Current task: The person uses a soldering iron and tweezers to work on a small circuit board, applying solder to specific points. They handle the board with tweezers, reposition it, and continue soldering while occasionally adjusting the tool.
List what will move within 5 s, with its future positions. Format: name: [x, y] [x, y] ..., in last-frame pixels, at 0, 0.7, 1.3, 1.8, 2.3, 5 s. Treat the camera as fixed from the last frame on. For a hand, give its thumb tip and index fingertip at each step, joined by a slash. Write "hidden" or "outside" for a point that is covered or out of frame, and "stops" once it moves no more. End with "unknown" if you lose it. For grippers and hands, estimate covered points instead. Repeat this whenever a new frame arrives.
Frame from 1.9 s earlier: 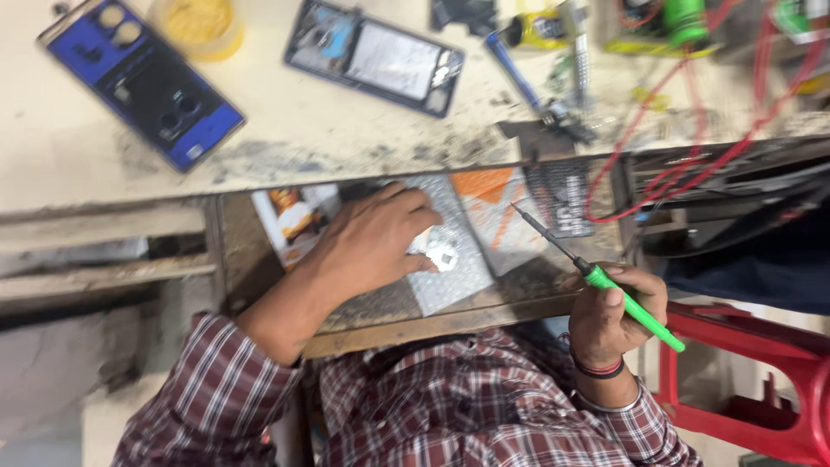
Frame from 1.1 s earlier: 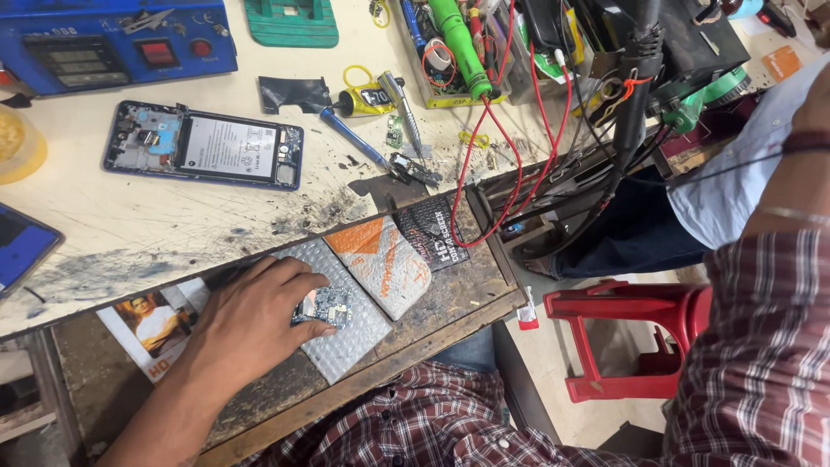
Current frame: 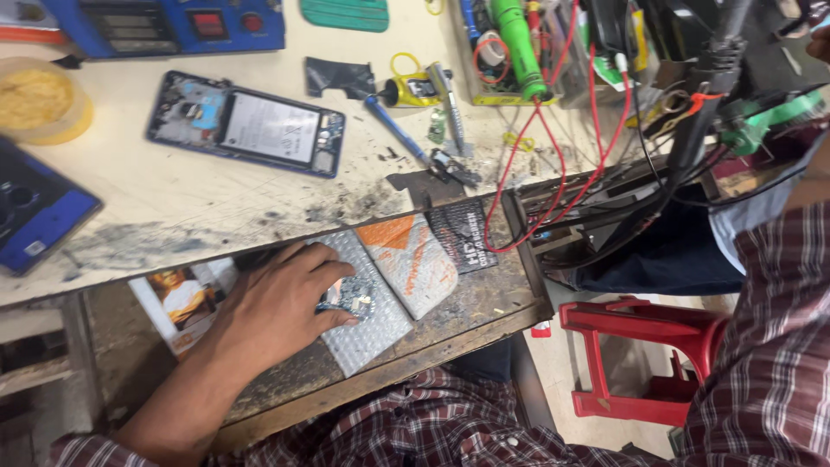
small dark blue circuit board: [345, 297] [374, 288] [368, 272] [368, 254] [354, 277] [342, 276]
left hand: [349, 324]/[353, 267] [372, 317]/[366, 264] [346, 268]/[339, 224] [347, 267]/[344, 237] [342, 281]/[346, 258] [323, 277]/[332, 257]
right hand: [700, 23]/[717, 18] [420, 294]/[413, 266] [369, 281]/[365, 271] [382, 263]/[365, 254] [387, 275]/[384, 228] unknown

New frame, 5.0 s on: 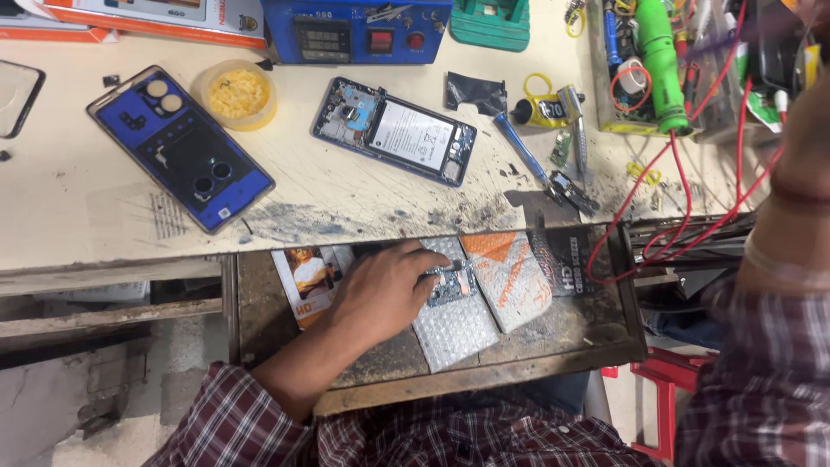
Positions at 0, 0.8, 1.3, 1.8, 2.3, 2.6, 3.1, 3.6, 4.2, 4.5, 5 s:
small dark blue circuit board: [449, 284] [446, 279] [447, 263] [450, 271] [451, 278] [451, 281] [446, 283] stops
purple toothbrush with pink head: hidden [535, 296] [505, 277] [502, 296] [503, 307] [505, 297] [501, 292] [488, 303] [497, 295] stops
left hand: [433, 282]/[442, 265] [432, 271]/[443, 259] [435, 260]/[448, 243] [428, 269]/[445, 257] [431, 278]/[445, 267] [428, 278]/[446, 267] [418, 271]/[444, 269] [419, 270]/[440, 271] [422, 271]/[440, 272] stops

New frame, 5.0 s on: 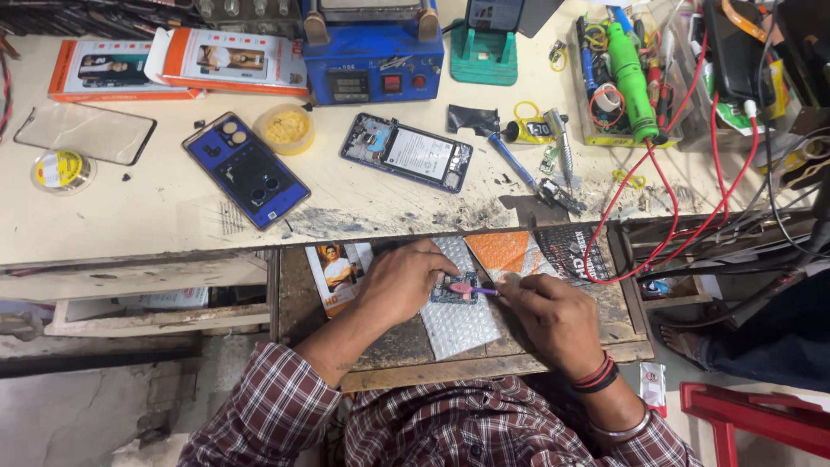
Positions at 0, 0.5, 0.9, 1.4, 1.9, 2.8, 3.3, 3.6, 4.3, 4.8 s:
purple toothbrush with pink head: [502, 293] [490, 308] [500, 294] [500, 294] [496, 300] [506, 291] [502, 295] [494, 306] stops

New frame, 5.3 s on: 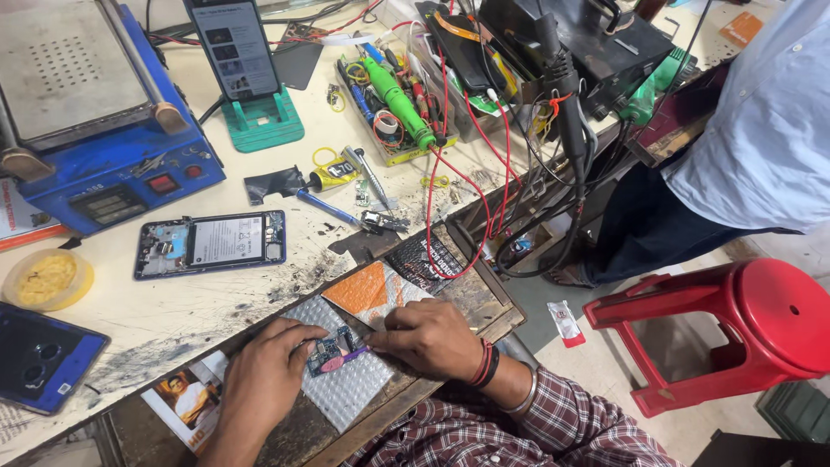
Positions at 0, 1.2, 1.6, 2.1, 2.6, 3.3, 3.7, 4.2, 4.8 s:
purple toothbrush with pink head: [368, 346] [369, 349] [371, 344] [372, 345] [370, 349] [373, 343] [378, 331] [380, 331] [422, 196]
right hand: [381, 347]/[372, 338] [379, 347]/[371, 338] [377, 347]/[372, 340] [375, 347]/[372, 339] [378, 349]/[370, 338] [375, 349]/[373, 340] [379, 346]/[372, 336] [381, 346]/[374, 338] [435, 206]/[432, 197]

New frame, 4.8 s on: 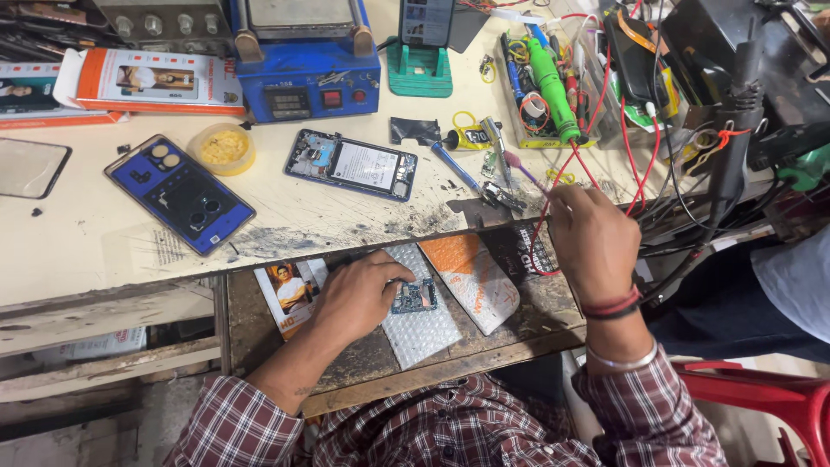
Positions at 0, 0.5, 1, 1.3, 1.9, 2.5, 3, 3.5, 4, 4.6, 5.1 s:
small dark blue circuit board: [414, 296] [414, 295] [414, 295] [412, 295] [414, 291] [411, 292] [411, 292] [411, 292] [411, 292] [411, 292] [393, 305]
purple toothbrush with pink head: [541, 189] [526, 157] [531, 169] stops
grey bubble wrap pouch: [412, 306] [412, 306] [412, 306] [412, 306] [412, 306] [412, 306] [412, 306] [412, 306] [412, 306] [409, 298] [388, 303]
orange and white bubble sleeve: [472, 279] [472, 279] [472, 279] [472, 279] [472, 279] [472, 279] [472, 279] [472, 279] [472, 279] [475, 277] [491, 273]
left hand: [399, 287]/[410, 281] [400, 287]/[411, 280] [400, 286]/[409, 278] [398, 285]/[408, 276] [391, 315]/[396, 296] [291, 402]/[283, 385] unknown
right hand: [555, 202]/[556, 193] [533, 189]/[533, 178] [703, 230]/[774, 216] [776, 306]/[708, 294] [570, 358]/[578, 347] [556, 353]/[574, 343] [556, 354]/[572, 341] [560, 361]/[576, 350] [567, 372]/[580, 369] [482, 327]/[477, 293] [473, 305]/[476, 263]

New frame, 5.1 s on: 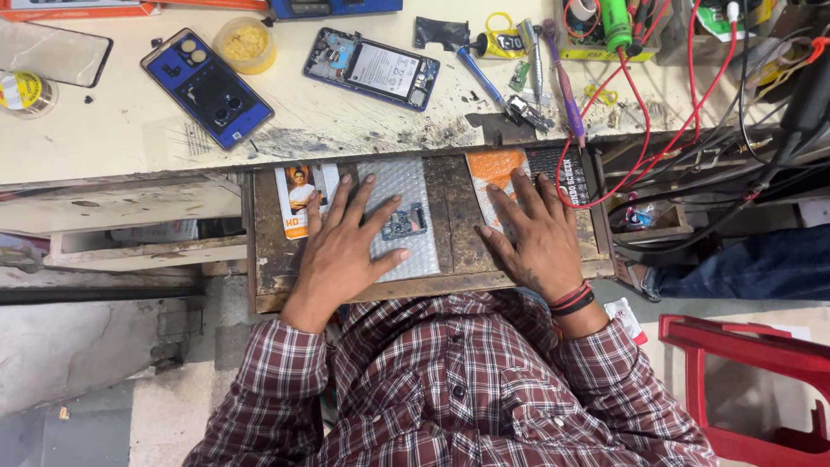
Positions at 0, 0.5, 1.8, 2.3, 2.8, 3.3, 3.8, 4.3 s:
small dark blue circuit board: [403, 222] [375, 216] stops
grey bubble wrap pouch: [398, 219] [373, 213] stops
green rectangular circuit board: hidden hidden [679, 189] [558, 216] [441, 237] [340, 143] [346, 135] [346, 135]
teal notched circuit board: hidden hidden [633, 204] [546, 231] [469, 242] [446, 219] [436, 217] [449, 228]
left hand: [408, 253]/[396, 200] [373, 236]/[360, 199] [372, 237]/[352, 203] [376, 239]/[361, 206] [445, 245]/[442, 223] [340, 147]/[315, 112] [376, 162]/[361, 136] [439, 236]/[442, 211]
right hand: [484, 230]/[493, 188] [488, 224]/[504, 184] [678, 206]/[631, 189] [552, 237]/[531, 241] [464, 270]/[467, 240] [462, 246]/[456, 191] [470, 239]/[462, 206] [484, 218]/[484, 213]

